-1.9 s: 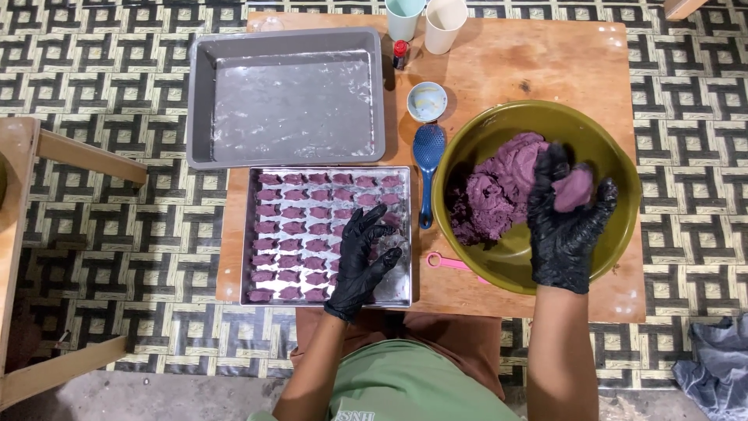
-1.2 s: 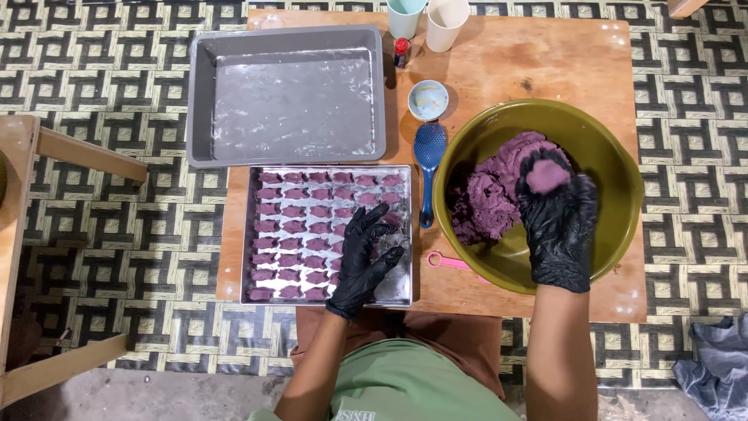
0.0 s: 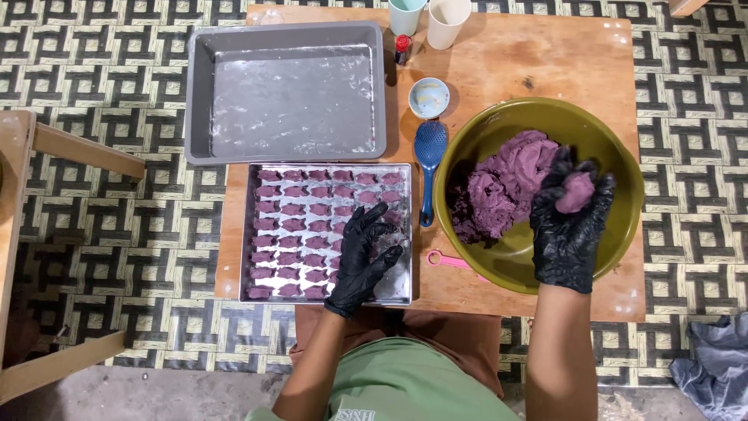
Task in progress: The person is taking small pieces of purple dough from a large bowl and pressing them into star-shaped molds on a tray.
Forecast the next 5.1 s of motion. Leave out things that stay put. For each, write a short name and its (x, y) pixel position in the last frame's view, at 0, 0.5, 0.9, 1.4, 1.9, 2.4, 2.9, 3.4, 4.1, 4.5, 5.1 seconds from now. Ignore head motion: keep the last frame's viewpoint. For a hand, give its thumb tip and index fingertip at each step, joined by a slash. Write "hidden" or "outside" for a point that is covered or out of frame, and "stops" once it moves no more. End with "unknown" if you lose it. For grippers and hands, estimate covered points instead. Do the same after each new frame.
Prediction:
palm-sized lump of purple dough: (575, 192) (552, 184) (579, 192) (546, 183) (541, 170) (548, 166) (545, 177) (537, 176) (546, 173) (549, 178) (544, 172)
small metal cookie cutter: (389, 234) (389, 234) (389, 234) (389, 234) (389, 234) (390, 234) (390, 234) (390, 233) (389, 235) (470, 199) hidden
left hand: (402, 247)/(395, 228) (402, 246)/(395, 228) (398, 246)/(394, 226) (402, 248)/(396, 229) (402, 248)/(396, 229) (403, 247)/(396, 228) (403, 248)/(396, 229) (401, 248)/(395, 229) (401, 249)/(394, 228) (474, 210)/(470, 185) (535, 187)/(544, 158)
right hand: (614, 181)/(593, 165) (597, 173)/(567, 159) (619, 180)/(575, 152) (590, 172)/(545, 161) (545, 167)/(543, 153) (534, 172)/(550, 152) (550, 164)/(547, 152) (543, 165)/(544, 151) (528, 171)/(544, 152) (551, 174)/(556, 159) (574, 165)/(560, 148)

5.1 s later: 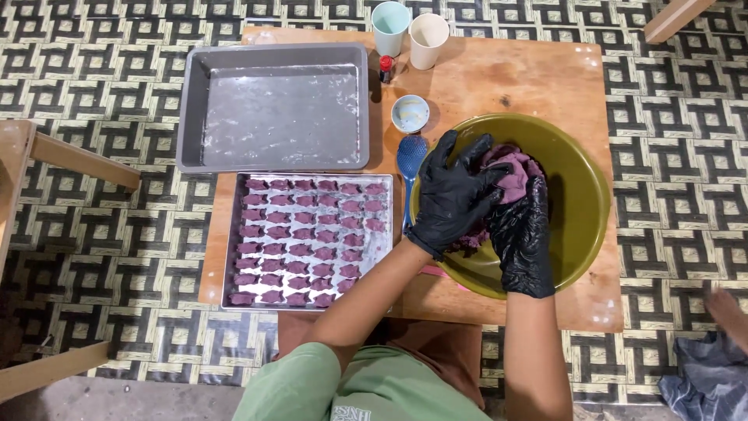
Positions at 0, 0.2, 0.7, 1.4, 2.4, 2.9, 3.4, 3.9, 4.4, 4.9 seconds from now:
palm-sized lump of purple dough: (512, 177) (515, 176) (508, 177) (500, 181) (502, 182) (501, 180) (498, 188) (499, 184) stops
left hand: (499, 188)/(506, 160) (501, 192)/(510, 161) (503, 185)/(504, 163) (503, 175)/(489, 139) (501, 186)/(496, 165) (499, 188)/(496, 164) (495, 190)/(489, 161) (505, 201)/(491, 154) (511, 205)/(497, 163) (508, 206)/(497, 171)
right hand: (538, 170)/(526, 154) (539, 170)/(526, 152) (529, 167)/(520, 147) (537, 177)/(506, 157) (529, 162)/(508, 149) (526, 165)/(513, 153) (513, 207)/(520, 198) (500, 199)/(510, 186) (507, 194)/(513, 182) (512, 185)/(515, 179)

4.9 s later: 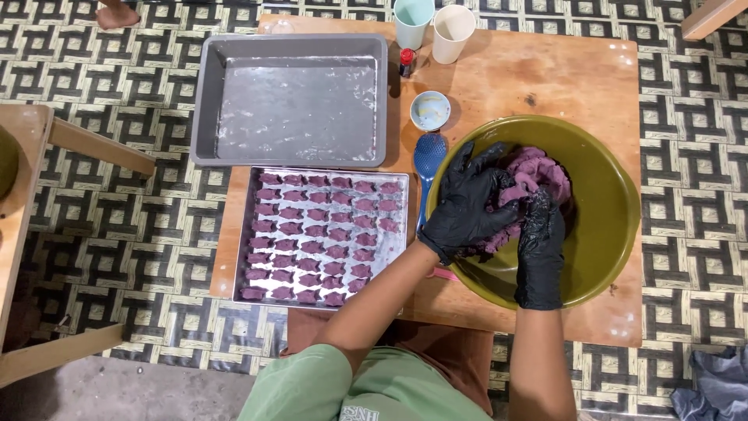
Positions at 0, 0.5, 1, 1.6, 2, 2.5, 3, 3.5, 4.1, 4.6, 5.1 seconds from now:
palm-sized lump of purple dough: (519, 187) (526, 192) (591, 143) hidden hidden hidden hidden hidden hidden hidden hidden
left hand: (530, 220)/(520, 180) (510, 194)/(507, 170) (493, 174)/(495, 145) (501, 184)/(493, 176) (510, 193)/(495, 160) (510, 189)/(502, 148) (503, 179)/(503, 142) (501, 186)/(509, 158) (504, 182)/(515, 152) (504, 178)/(508, 142) (508, 194)/(514, 159)
right hand: (532, 191)/(535, 185) (535, 192)/(544, 181) (558, 167)/(597, 130) (542, 165)/(550, 144) (535, 176)/(540, 154) (526, 177)/(531, 154) (519, 182)/(521, 159) (509, 186)/(507, 165) (518, 165)/(515, 146) (528, 168)/(524, 142) (532, 177)/(523, 156)

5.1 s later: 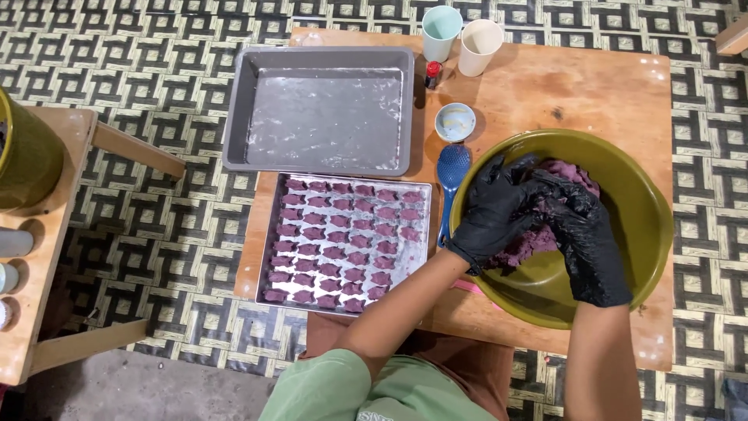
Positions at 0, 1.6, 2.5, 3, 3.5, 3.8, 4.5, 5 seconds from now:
small metal cookie cutter: (541, 202) (535, 203) (324, 252) (420, 270) (558, 254) (551, 250) (536, 251) (529, 251)
small cut-out purple dough cookie: (541, 202) (535, 202) (324, 251) (423, 270) (556, 257) (550, 253) (538, 251) (529, 251)
left hand: (546, 212)/(553, 177) (535, 211)/(526, 171) (336, 261)/(317, 242) (410, 286)/(412, 262) (504, 285)/(508, 242) (492, 279)/(506, 231) (524, 299)/(530, 244) (519, 271)/(514, 225)
right hand: (571, 195)/(561, 174) (596, 192)/(607, 191) unknown

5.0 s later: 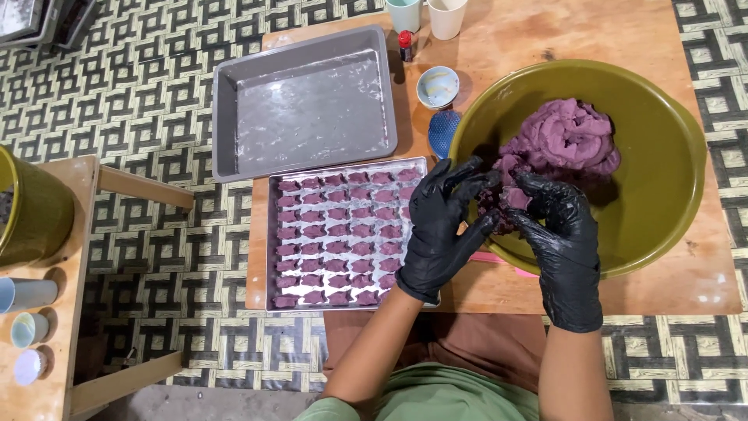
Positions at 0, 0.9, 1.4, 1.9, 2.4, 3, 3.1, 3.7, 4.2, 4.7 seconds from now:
small metal cookie cutter: (514, 199) (429, 229) (379, 238) (323, 239) (322, 244) (363, 247) (380, 245) (384, 237) (389, 237) (390, 238)
small cut-out purple dough cookie: (514, 199) (428, 230) (376, 239) (318, 240) (318, 245) (359, 248) (376, 246) (381, 239) (384, 239) (388, 240)
left hand: (506, 222)/(489, 172) (417, 241)/(417, 218) (383, 250)/(377, 228) (333, 247)/(321, 231) (333, 252)/(317, 232) (372, 256)/(361, 235) (385, 256)/(376, 233) (401, 244)/(395, 224) stops
right hand: (501, 203)/(522, 182) (439, 247)/(445, 217) (383, 249)/(383, 230) (387, 257)/(387, 229) (392, 249)/(396, 220) (394, 257)/(396, 224) (391, 260)/(386, 232) (375, 248)/(377, 228) (384, 241)/(384, 227) (393, 241)/(383, 231)

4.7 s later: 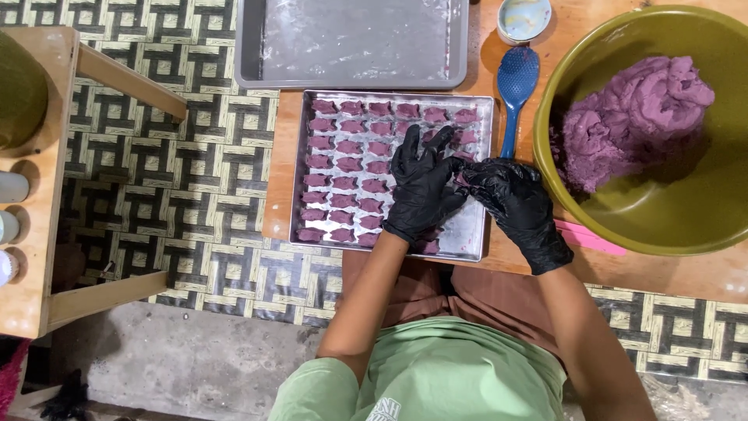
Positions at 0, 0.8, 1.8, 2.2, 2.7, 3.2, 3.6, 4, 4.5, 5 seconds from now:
small metal cookie cutter: (462, 180) (463, 181) (467, 182) (434, 168) (464, 216) (473, 226) hidden hidden hidden hidden
left hand: (465, 190)/(461, 160) (465, 191)/(466, 154) (463, 190)/(463, 165) (449, 182)/(440, 156) (467, 220)/(456, 189) (481, 241)/(477, 195) (621, 148)/(625, 122) (658, 140)/(663, 104) (660, 129)/(640, 52) (696, 136)/(692, 74)
right hand: (473, 183)/(464, 170) (471, 185)/(472, 164) (478, 195)/(480, 169) (490, 211)/(496, 185) (483, 216)/(483, 185) (548, 190)/(555, 142) (573, 177)/(596, 129) (574, 189)/(601, 150) (597, 166)/(633, 131) (674, 138)/(708, 89)

